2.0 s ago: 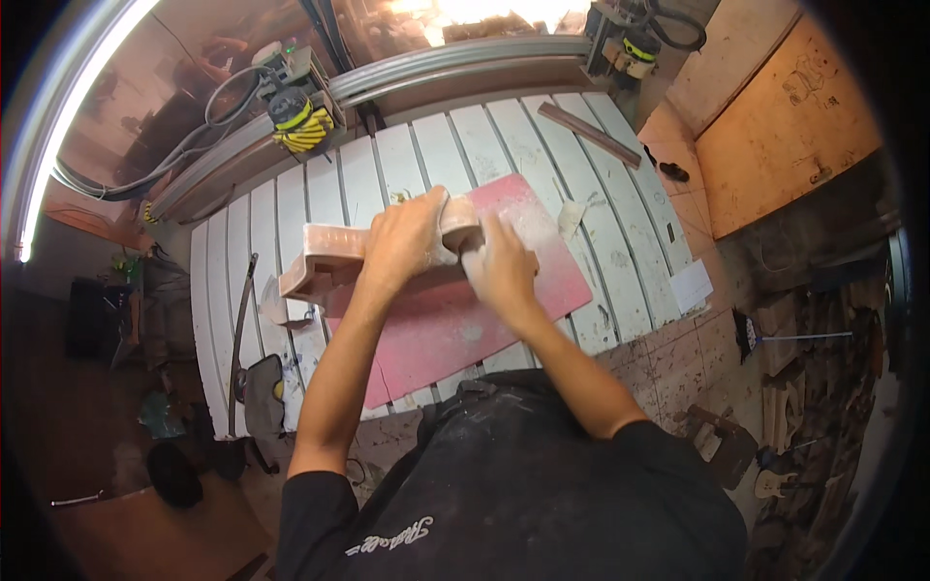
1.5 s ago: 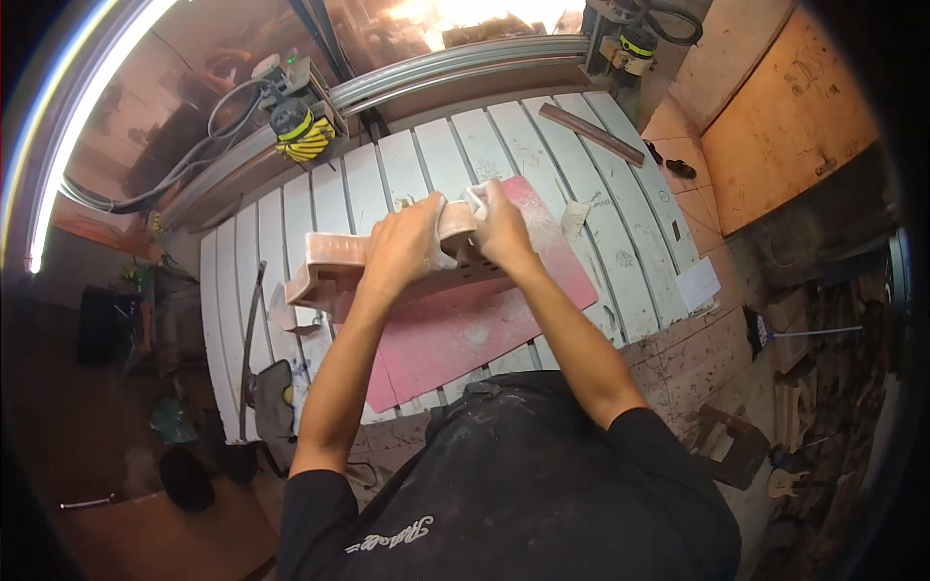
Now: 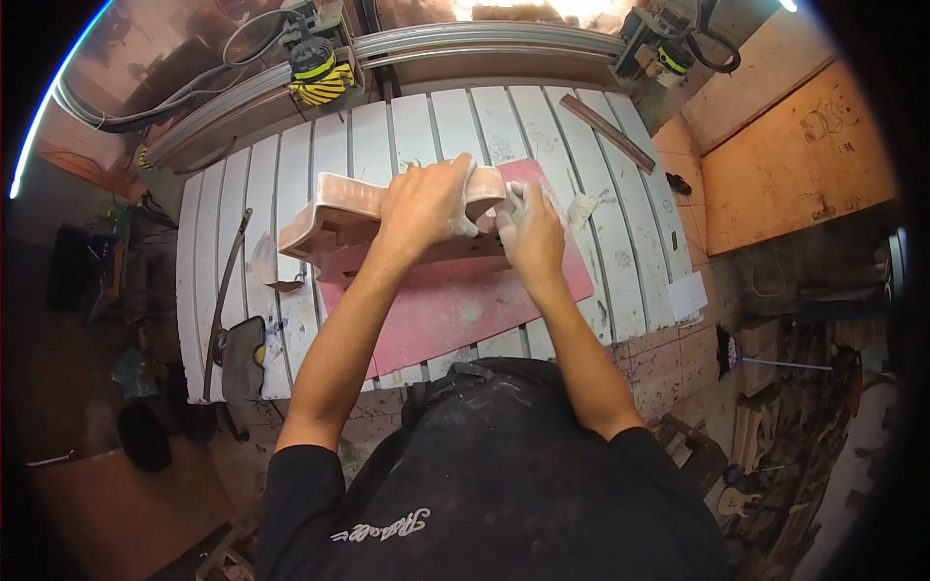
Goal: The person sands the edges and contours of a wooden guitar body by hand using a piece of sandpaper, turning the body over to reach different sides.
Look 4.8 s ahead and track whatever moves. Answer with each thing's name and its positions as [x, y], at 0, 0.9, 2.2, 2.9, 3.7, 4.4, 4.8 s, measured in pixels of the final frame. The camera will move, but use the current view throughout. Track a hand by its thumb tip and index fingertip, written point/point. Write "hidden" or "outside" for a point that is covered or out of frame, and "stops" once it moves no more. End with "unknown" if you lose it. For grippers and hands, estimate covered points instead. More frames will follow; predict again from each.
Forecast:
gray piece of sandpaper: [513, 199] [513, 227] [524, 225] [511, 233] [513, 232] [510, 226] [513, 204]
left hand: [472, 220]/[457, 180] [466, 237]/[456, 185] [467, 239]/[456, 188] [469, 234]/[455, 192] [476, 235]/[452, 192] [472, 231]/[448, 188] [466, 227]/[450, 185]
right hand: [506, 218]/[518, 200] [508, 237]/[528, 220] [516, 236]/[537, 220] [501, 243]/[504, 217] [510, 243]/[515, 220] [506, 239]/[517, 215] [507, 221]/[520, 198]

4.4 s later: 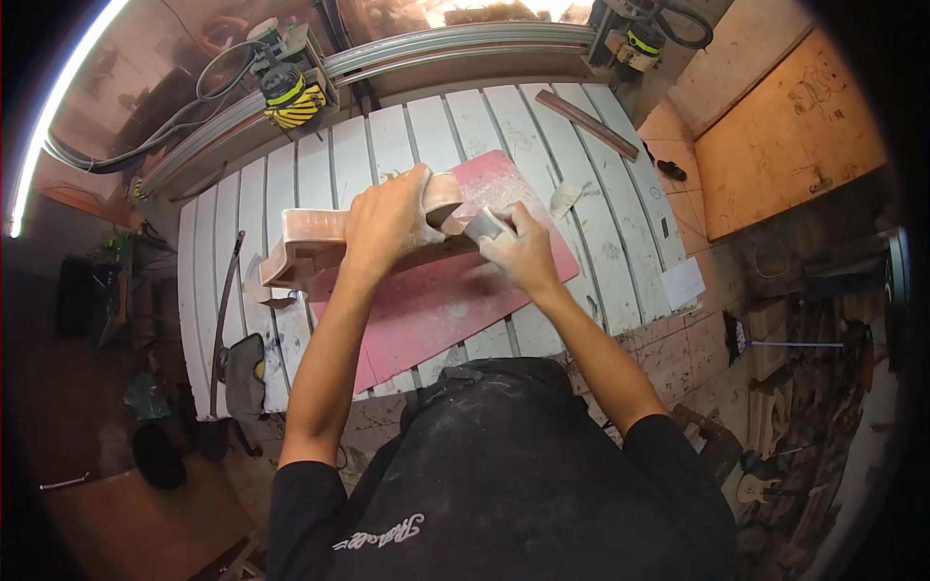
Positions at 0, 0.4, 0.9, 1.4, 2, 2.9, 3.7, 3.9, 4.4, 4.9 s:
gray piece of sandpaper: [485, 227] [487, 204] [490, 209] [486, 224] [490, 210] [476, 228] [487, 202] [483, 219] [484, 223] [488, 213]
right hand: [482, 240]/[492, 215] [482, 222]/[494, 198] [486, 220]/[498, 199] [481, 237]/[490, 216] [481, 225]/[494, 203] [477, 230]/[491, 207] [481, 225]/[491, 204] [479, 230]/[491, 210] stops

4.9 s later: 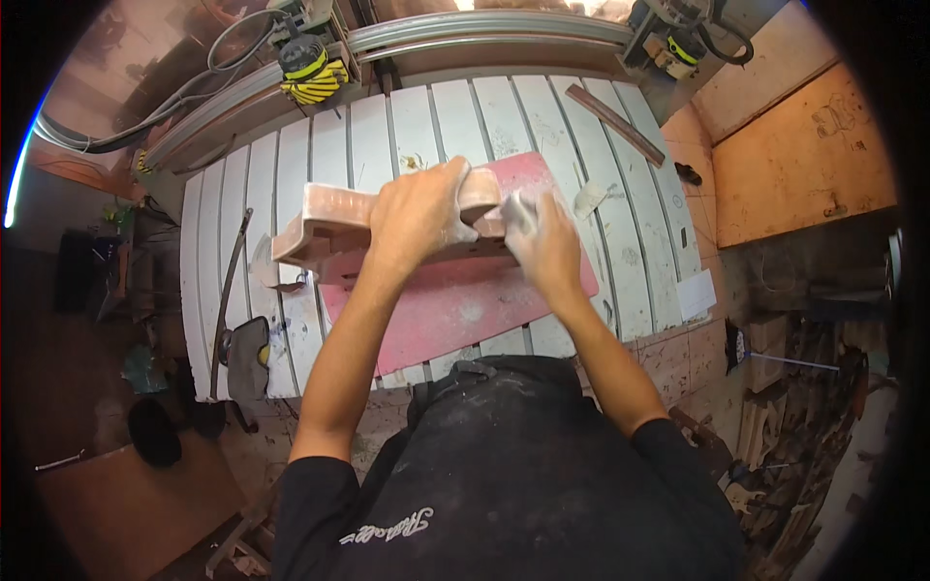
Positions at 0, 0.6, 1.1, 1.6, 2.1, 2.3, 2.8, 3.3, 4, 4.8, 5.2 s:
gray piece of sandpaper: [517, 212] [500, 234] [498, 233] [521, 164] [501, 194] [493, 206] [504, 206] [500, 204] [493, 215] [485, 228] [502, 205]
left hand: [470, 234]/[455, 190] [467, 227]/[454, 184] [466, 220]/[454, 179] [470, 222]/[454, 176] [618, 324]/[613, 242] [679, 442]/[656, 393] [680, 439]/[650, 398] [673, 451]/[634, 399] [560, 313]/[572, 238] [473, 230]/[447, 186] [470, 226]/[450, 183]
right hand: [513, 231]/[529, 210] [498, 236]/[508, 219] [494, 233]/[507, 211] [513, 183]/[529, 164] [492, 219]/[508, 197] [490, 217]/[504, 196] [494, 218]/[510, 199] [494, 218]/[508, 197] [497, 234]/[512, 209] [486, 233]/[499, 213] [493, 227]/[504, 205]

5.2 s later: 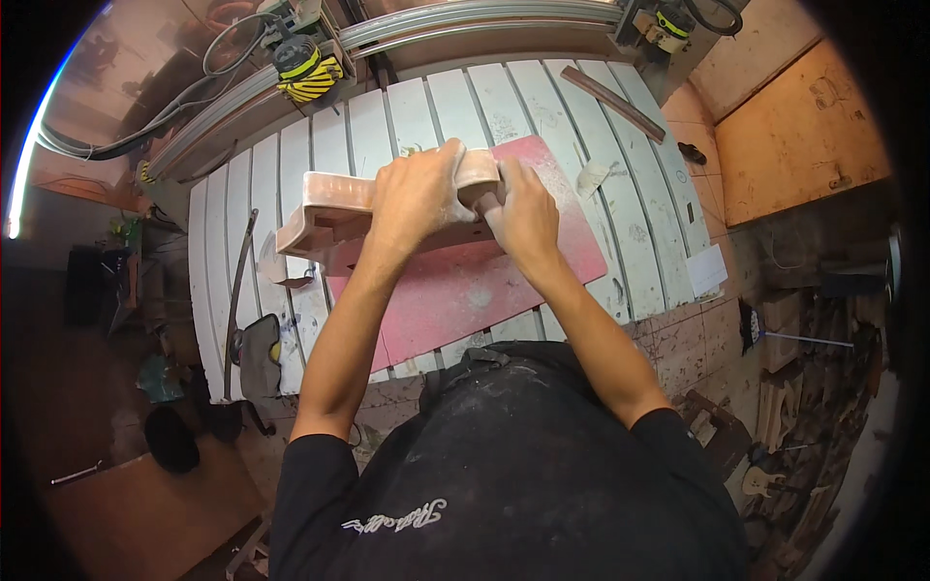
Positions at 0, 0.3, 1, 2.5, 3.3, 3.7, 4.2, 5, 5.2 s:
wooden guitar body: [410, 219] [407, 218] [420, 228] [438, 230] [437, 215] [434, 221] [438, 227] [431, 231] [430, 232]
gray piece of sandpaper: [500, 184] [498, 182] [482, 265] [540, 189] [514, 186] [516, 184] [531, 189] [524, 169] [529, 170]
beige rectangular sanding block: hidden hidden hidden hidden hidden hidden [541, 213] [542, 183] hidden
left hand: [469, 207]/[445, 166] [469, 210]/[445, 166] [465, 224]/[446, 166] [493, 212]/[463, 186] [491, 142]/[453, 153] [490, 141]/[455, 156] [494, 148]/[458, 162] [505, 154]/[471, 166] [505, 154]/[472, 168]
right hand: [493, 207]/[502, 184] [487, 202]/[498, 180] [490, 269]/[478, 211] [532, 201]/[550, 188] [503, 194]/[522, 178] [510, 193]/[531, 175] [509, 191]/[526, 182] [505, 185]/[523, 172] [507, 179]/[527, 169]

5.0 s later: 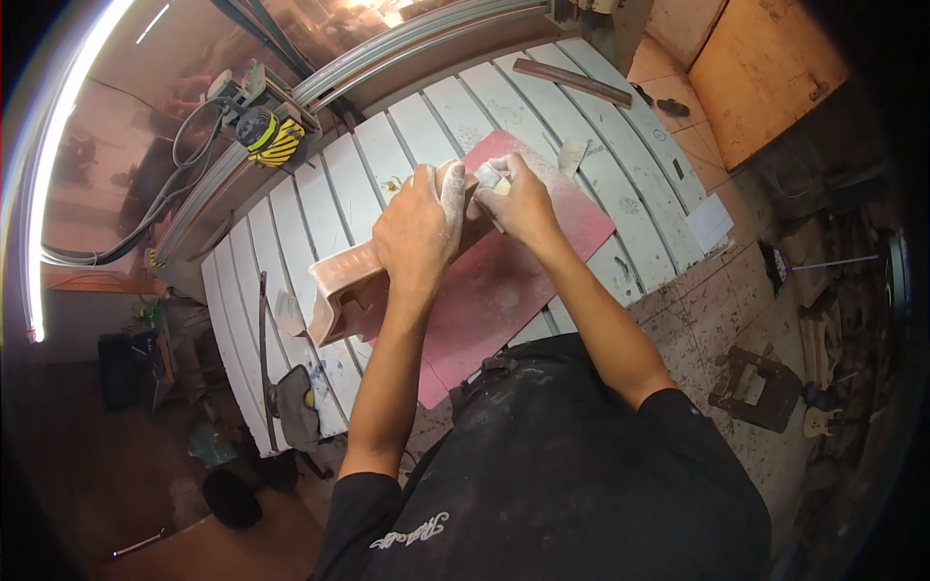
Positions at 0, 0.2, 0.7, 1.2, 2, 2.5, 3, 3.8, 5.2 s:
wooden guitar body: [410, 261] [409, 263] [408, 259] [411, 261] [417, 247] [415, 250] [413, 251] [415, 245] [451, 295]
gray piece of sandpaper: [490, 176] [494, 176] [490, 184] [511, 148] [548, 244] [485, 208] [484, 201] [518, 205] [511, 228]
beige rectangular sanding block: [501, 187] hidden hidden hidden hidden [597, 215] stops
left hand: [457, 171]/[433, 190] [456, 171]/[434, 192] [449, 171]/[434, 188] [460, 184]/[433, 199] [441, 176]/[422, 185] [466, 187]/[423, 192] [473, 202]/[427, 194] [466, 200]/[424, 192] [516, 323]/[512, 264]
right hand: [474, 197]/[491, 180] [474, 191]/[493, 175] [472, 200]/[493, 180] [496, 158]/[520, 143] [541, 246]/[548, 235] [498, 234]/[494, 203] [498, 228]/[483, 200] [524, 228]/[506, 204] [542, 234]/[512, 221]

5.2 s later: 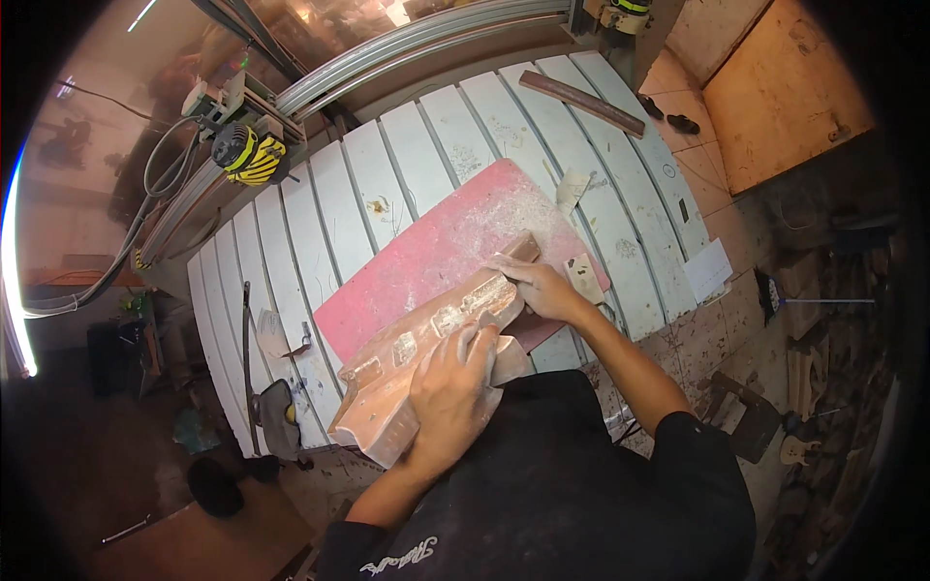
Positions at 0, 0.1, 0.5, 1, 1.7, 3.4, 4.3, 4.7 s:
wooden guitar body: [429, 353] [426, 353] [428, 346] [409, 318] [399, 298] [390, 273] [400, 307] [402, 302]
gray piece of sandpaper: [501, 263] [518, 245] [509, 260] [523, 243] [529, 244] [524, 241] [499, 256] [534, 242]
left hand: [493, 382]/[493, 328] [490, 376]/[490, 323] [479, 362]/[479, 315] [468, 305]/[435, 266] [445, 259]/[407, 227] [419, 215]/[378, 190] [445, 266]/[409, 239] [446, 264]/[409, 239]
right hand: [533, 272]/[503, 255] [531, 275]/[502, 256] [528, 267]/[505, 247] [523, 277]/[503, 248] [530, 274]/[511, 245] [511, 269]/[500, 237] [516, 282]/[501, 248] [531, 275]/[520, 238]

